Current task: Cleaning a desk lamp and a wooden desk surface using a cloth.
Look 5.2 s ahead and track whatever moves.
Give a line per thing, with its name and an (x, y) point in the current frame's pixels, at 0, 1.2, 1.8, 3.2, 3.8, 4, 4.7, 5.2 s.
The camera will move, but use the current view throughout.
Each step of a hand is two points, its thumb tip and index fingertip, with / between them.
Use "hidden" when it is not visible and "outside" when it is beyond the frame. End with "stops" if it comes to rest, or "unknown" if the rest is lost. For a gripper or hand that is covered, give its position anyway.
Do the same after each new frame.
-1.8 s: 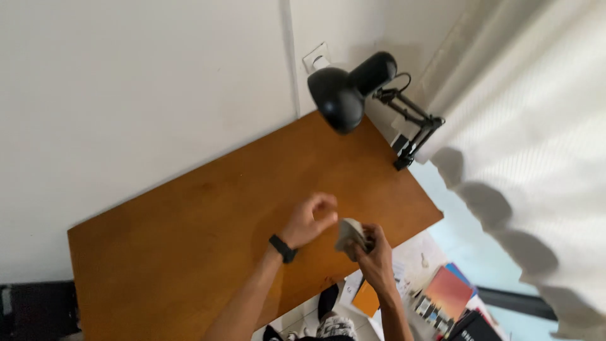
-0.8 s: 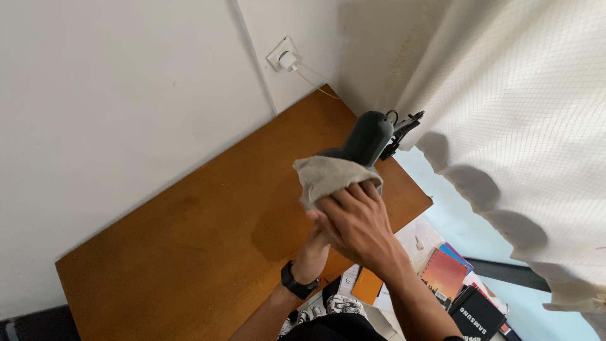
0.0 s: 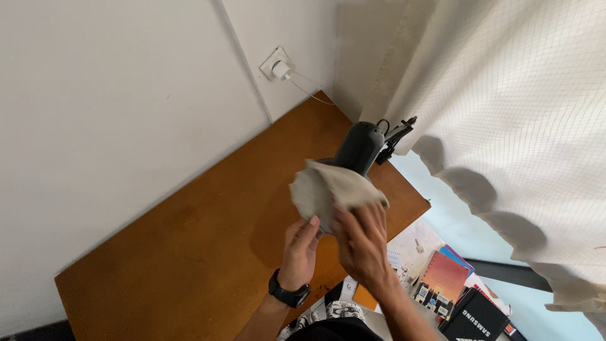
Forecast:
grey cleaning cloth: (329, 192) (333, 188) (330, 165) (376, 175) (353, 186) (340, 162) (328, 165) (316, 172)
black swing-arm desk lamp: (354, 161) (364, 159) (356, 182) (345, 175) (346, 165) (341, 172) (339, 177) (341, 185)
left hand: (313, 219)/(330, 223) (334, 225)/(332, 212) (322, 158)/(337, 157) (328, 206)/(303, 168) (326, 206)/(308, 174) (319, 206)/(302, 178) (297, 214)/(302, 206) (299, 207)/(306, 200)
right hand: (334, 225)/(334, 205) (354, 208)/(348, 196) (380, 219)/(380, 192) (373, 195)/(364, 180) (335, 216)/(334, 200) (325, 189)/(323, 167) (316, 208)/(309, 192) (364, 183)/(350, 182)

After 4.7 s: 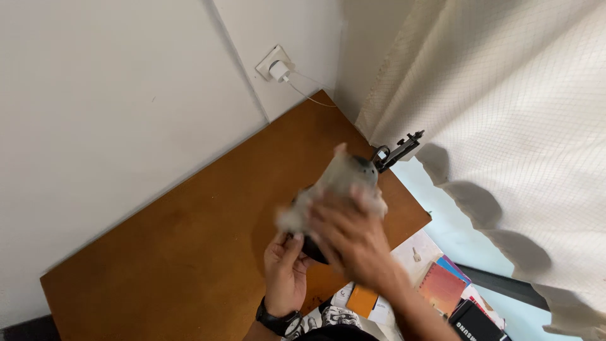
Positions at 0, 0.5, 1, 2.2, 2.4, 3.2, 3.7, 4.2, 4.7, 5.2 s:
grey cleaning cloth: (331, 189) (316, 182) (386, 228) (318, 287) (304, 267) (347, 247) (307, 245) hidden hidden hidden
black swing-arm desk lamp: (343, 199) (344, 208) (351, 211) (352, 210) (352, 210) (346, 202) (346, 203) (343, 200) stops
left hand: (298, 238)/(302, 228) (299, 232)/(306, 222) (307, 235)/(315, 232) (278, 247)/(275, 234) (290, 262)/(298, 256) (326, 245)/(355, 244) (283, 237)/(299, 221) (319, 251)/(344, 231) (334, 244)/(338, 224) (339, 244)/(346, 223)
right hand: (318, 237)/(311, 219) (366, 195)/(351, 193) (380, 251)/(379, 222) (346, 291)/(345, 275) (331, 277)/(331, 258) (359, 254)/(377, 218) (356, 246)/(378, 226) (354, 244)/(373, 225) stops

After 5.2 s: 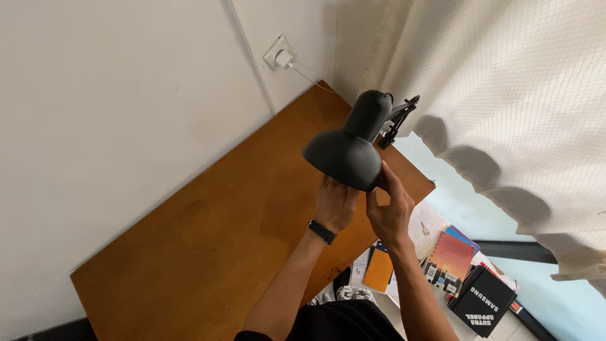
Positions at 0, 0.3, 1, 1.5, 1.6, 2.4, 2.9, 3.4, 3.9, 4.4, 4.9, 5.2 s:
grey cleaning cloth: hidden hidden (338, 196) hidden hidden hidden hidden hidden hidden (422, 211) (394, 173) (357, 159)
black swing-arm desk lamp: (356, 140) (359, 140) (354, 148) (365, 169) (370, 172) (383, 186) (394, 193) (395, 191) (394, 186) (379, 180) (366, 172) (361, 162)
left hand: (359, 180)/(362, 166) (330, 172)/(355, 164) (314, 177)/(315, 171) (340, 202)/(323, 175) (352, 208)/(326, 178) (382, 228)/(338, 182) (389, 232)/(349, 186) (388, 230)/(348, 185) (388, 225)/(344, 179) (365, 215)/(348, 194) (347, 204)/(347, 206) (340, 184)/(340, 186)
right hand: (371, 187)/(384, 161) (379, 198)/(386, 167) (346, 198)/(343, 186) (341, 207)/(351, 190) (348, 208)/(356, 192) (406, 218)/(387, 199) (426, 223)/(400, 206) (438, 224)/(397, 209) (443, 219)/(396, 202) (417, 224)/(420, 205) (390, 188)/(384, 170) (364, 174)/(364, 147)

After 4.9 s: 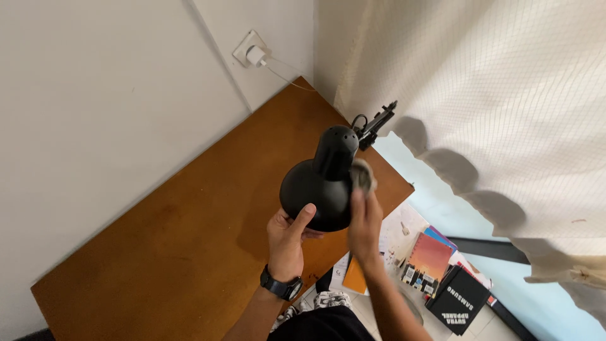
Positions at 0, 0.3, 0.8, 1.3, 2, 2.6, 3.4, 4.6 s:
grey cleaning cloth: (362, 177) (320, 162) (363, 160) (323, 136) (350, 101) (358, 105) (357, 116) (379, 113)
black swing-arm desk lamp: (329, 176) (324, 165) (307, 138) (293, 127) (279, 135) (269, 130) (260, 119) (265, 115)
left hand: (310, 207)/(312, 209) (304, 187)/(304, 189) (265, 151)/(270, 155) (276, 165)/(272, 166) (329, 131)/(329, 124) (323, 121)/(328, 123) (318, 110)/(321, 116) (357, 109)/(354, 105)
right hand: (356, 192)/(353, 173) (328, 178)/(327, 150) (369, 168)/(366, 156) (332, 155)/(329, 137) (378, 109)/(366, 94) (366, 118)/(361, 101) (360, 121)/(361, 118) (380, 117)/(378, 115)

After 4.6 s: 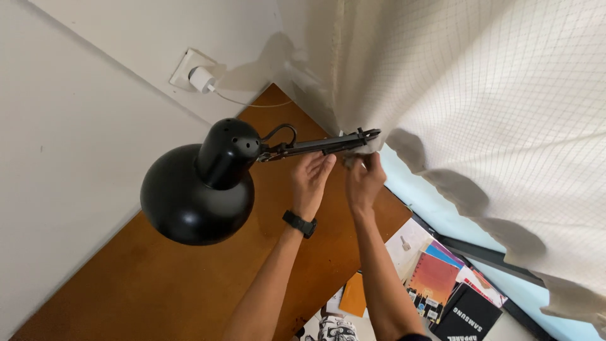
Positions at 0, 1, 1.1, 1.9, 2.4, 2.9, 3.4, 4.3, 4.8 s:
grey cleaning cloth: (363, 152) (311, 167) (324, 173) (331, 180) (357, 157) (285, 141) (296, 122) (389, 160) (346, 162)
black swing-arm desk lamp: (223, 175) (233, 178) (232, 177) (229, 182) (229, 176) (232, 177) (235, 181) (224, 185) (220, 186)
left hand: (332, 159)/(330, 150) (283, 173)/(284, 149) (283, 173)/(278, 148) (280, 176)/(286, 154) (280, 171)/(292, 159) (287, 174)/(270, 152) (288, 172)/(294, 168) (296, 168)/(304, 152) (298, 163)/(305, 150)
right hand: (364, 157)/(362, 153) (306, 177)/(299, 173) (323, 176)/(313, 175) (326, 180)/(322, 170) (351, 156)/(352, 148) (310, 143)/(308, 155) (304, 151)/(304, 152) (386, 169)/(386, 165) (345, 158)/(348, 158)

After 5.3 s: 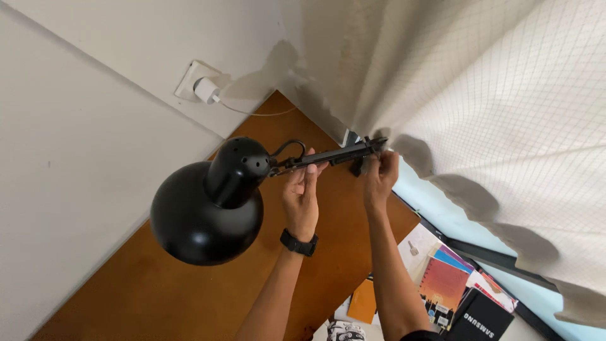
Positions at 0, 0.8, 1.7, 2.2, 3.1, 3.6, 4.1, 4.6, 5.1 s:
grey cleaning cloth: (377, 147) (369, 187) (309, 220) (310, 203) (285, 179) (281, 184) (290, 187) (302, 237) (284, 327)
black swing-arm desk lamp: (232, 193) (231, 129) (262, 109) (267, 152) (257, 151) (248, 140) (248, 137) (252, 126) (252, 126)
left hand: (314, 170)/(315, 154) (307, 153)/(313, 148) (226, 192)/(236, 184) (233, 237)/(237, 251) (220, 228)/(241, 212) (203, 218)/(224, 200) (199, 210)/(221, 196) (224, 221)/(231, 211) (267, 303)/(272, 301)
right hand: (375, 157)/(378, 159) (370, 195)/(373, 198) (314, 231)/(318, 228) (315, 195)/(329, 178) (292, 168)/(304, 148) (283, 172)/(299, 149) (287, 184)/(310, 153) (302, 245)/(306, 221) (285, 323)/(291, 304)

